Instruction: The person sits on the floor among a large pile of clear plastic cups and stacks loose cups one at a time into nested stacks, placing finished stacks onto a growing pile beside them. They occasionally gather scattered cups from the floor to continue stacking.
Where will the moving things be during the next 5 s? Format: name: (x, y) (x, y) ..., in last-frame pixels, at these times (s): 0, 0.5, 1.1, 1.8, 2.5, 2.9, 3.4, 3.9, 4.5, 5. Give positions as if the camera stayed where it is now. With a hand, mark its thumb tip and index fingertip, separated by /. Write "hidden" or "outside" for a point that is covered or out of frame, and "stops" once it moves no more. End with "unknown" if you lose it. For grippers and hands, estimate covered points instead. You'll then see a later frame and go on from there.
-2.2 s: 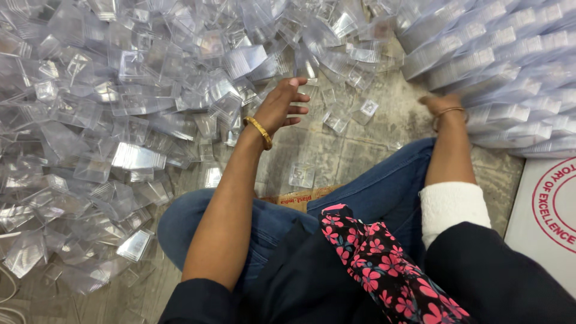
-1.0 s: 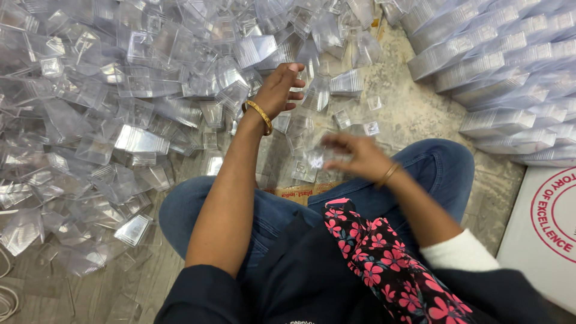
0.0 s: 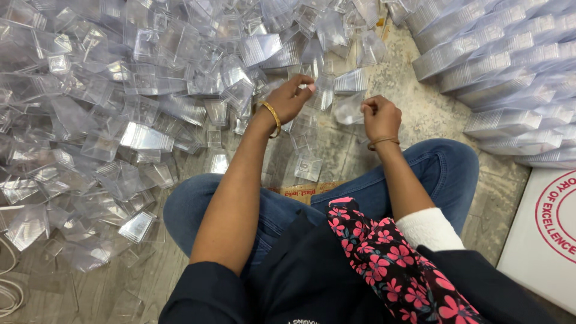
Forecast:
stack of nested clear plastic cups: hidden (290, 86) (302, 95) (298, 100) (277, 78) (279, 79) (278, 79) (281, 88) (289, 101) (288, 102)
clear plastic cup: hidden hidden hidden hidden (318, 96) (326, 122) hidden hidden hidden hidden
clear plastic cup: hidden hidden hidden (338, 162) (338, 162) (338, 162) (336, 165) (307, 113) hidden hidden
left hand: (317, 91)/(314, 82) (301, 62)/(299, 63) (314, 75)/(316, 75) (315, 85)/(306, 85) (269, 43)/(266, 53) (276, 45)/(268, 56) (274, 44)/(262, 53) (284, 61)/(267, 58) (295, 66)/(286, 74) (293, 68)/(282, 74)
right hand: (361, 105)/(361, 102) (313, 130)/(309, 125) (329, 86)/(332, 70) (349, 103)/(345, 101) (326, 88)/(330, 87) (340, 117)/(338, 117) (340, 150)/(338, 147) (308, 105)/(308, 101) (327, 93)/(324, 74) (317, 98)/(320, 88)

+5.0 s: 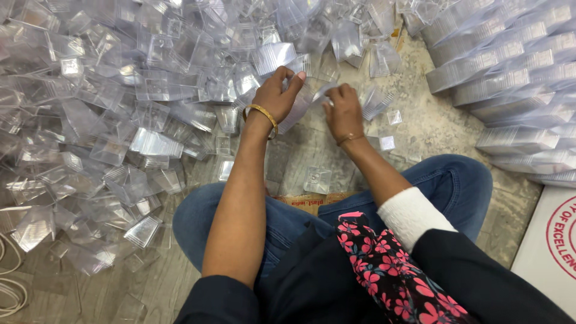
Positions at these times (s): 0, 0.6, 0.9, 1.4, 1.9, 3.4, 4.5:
stack of nested clear plastic cups: (297, 108) (316, 128) (309, 122) (307, 124) (321, 138) (300, 118) (311, 108)
clear plastic cup: (376, 103) (376, 103) (376, 103) (391, 91) hidden hidden hidden
clear plastic cup: hidden hidden hidden hidden (360, 107) (342, 112) hidden
left hand: (303, 75)/(291, 80) (329, 109)/(326, 98) (323, 94)/(320, 95) (321, 90)/(313, 104) (337, 123)/(337, 105) (311, 97)/(302, 88) (300, 70)/(320, 85)
right hand: (325, 104)/(329, 95) (345, 112)/(341, 110) (383, 95)/(386, 85) (393, 97)/(397, 91) (349, 132)/(344, 128) (353, 116)/(350, 110) (326, 136)/(335, 86)

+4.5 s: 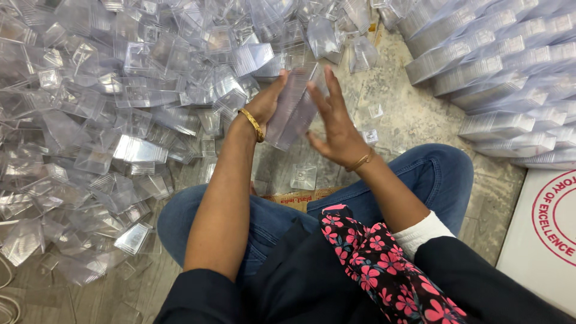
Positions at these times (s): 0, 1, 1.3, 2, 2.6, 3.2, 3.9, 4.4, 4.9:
stack of nested clear plastic cups: (295, 106) (304, 89) (323, 81) (287, 79) (366, 111) (449, 84) hidden hidden hidden
left hand: (281, 69)/(303, 83) (293, 67)/(295, 42) (309, 67)/(295, 33) (254, 56)/(280, 39) (302, 78)/(297, 62) (291, 76)/(289, 66) (304, 56)/(304, 49) outside outside
right hand: (311, 132)/(314, 83) (304, 131)/(348, 70) (310, 119)/(350, 63) (297, 138)/(313, 97) (369, 110)/(374, 92) (483, 64)/(463, 65) unknown

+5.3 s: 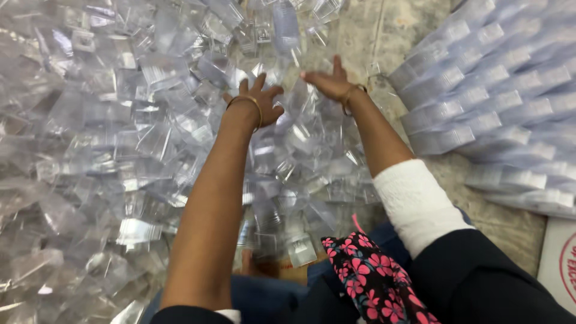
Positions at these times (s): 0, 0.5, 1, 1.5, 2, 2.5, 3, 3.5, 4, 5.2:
short stack of clear plastic cups: hidden hidden hidden (321, 209) (326, 199) (339, 199) (337, 200) (340, 197) (336, 194) (327, 199)
left hand: (280, 111)/(282, 90) (260, 176)/(255, 161) (278, 193)/(277, 183) (326, 205)/(320, 177) (151, 255)/(147, 246) (60, 318)/(51, 306) (142, 194)/(131, 179) (252, 142)/(240, 112) (192, 272)/(189, 238) (329, 215)/(325, 182)
right hand: (301, 74)/(308, 70) (382, 149)/(391, 134) (342, 181)/(343, 177) (330, 200)/(326, 193) (338, 189)/(335, 186) (348, 189)/(346, 185) (346, 189)/(344, 186) (349, 185)/(348, 182) (346, 182)/(345, 179) (335, 189)/(333, 183)

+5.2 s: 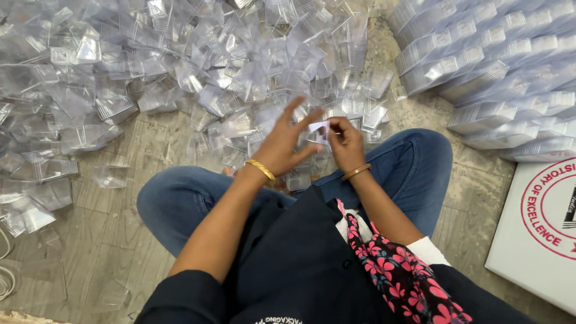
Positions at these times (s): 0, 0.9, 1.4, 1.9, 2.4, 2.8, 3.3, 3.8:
short stack of clear plastic cups: (318, 133) hidden hidden (273, 90) (316, 129) (301, 113) (258, 102) (255, 120)
left hand: (318, 142)/(317, 109) (312, 106)/(333, 91) (317, 111)/(322, 85) (284, 77)/(278, 72) (322, 119)/(321, 104) (298, 90)/(306, 87) (267, 81)/(265, 71) (251, 94)/(258, 94)
right hand: (326, 129)/(325, 124) (302, 164)/(303, 151) (328, 147)/(328, 140) (346, 124)/(348, 111) (333, 111)/(336, 98) (325, 95)/(323, 88) (337, 95)/(337, 90) (314, 93)/(311, 76)

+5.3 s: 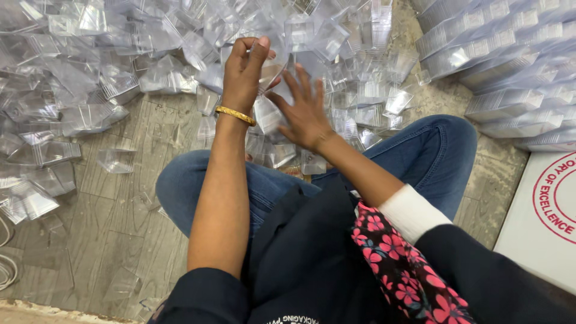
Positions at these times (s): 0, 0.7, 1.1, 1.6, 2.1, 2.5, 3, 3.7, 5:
short stack of clear plastic cups: (268, 72) (296, 106) (256, 64) (288, 95) (323, 103) (308, 82) (306, 86) (308, 88) (284, 65)
clear plastic cup: hidden hidden (298, 107) (327, 101) hidden hidden hidden hidden hidden
left hand: (263, 39)/(265, 48) (316, 87)/(321, 69) (237, 28)/(250, 38) (300, 90)/(297, 72) (321, 104)/(337, 78) (306, 76)/(316, 52) (306, 80)/(317, 56) (306, 86)/(317, 60) (281, 57)/(283, 33)
right hand: (281, 126)/(273, 97) (324, 96)/(317, 83) (305, 104)/(307, 96) (351, 94)/(349, 90) (354, 97)/(349, 95) (331, 152)/(326, 147) (349, 117)/(343, 110) (339, 89)/(334, 81) (356, 105)/(354, 100)

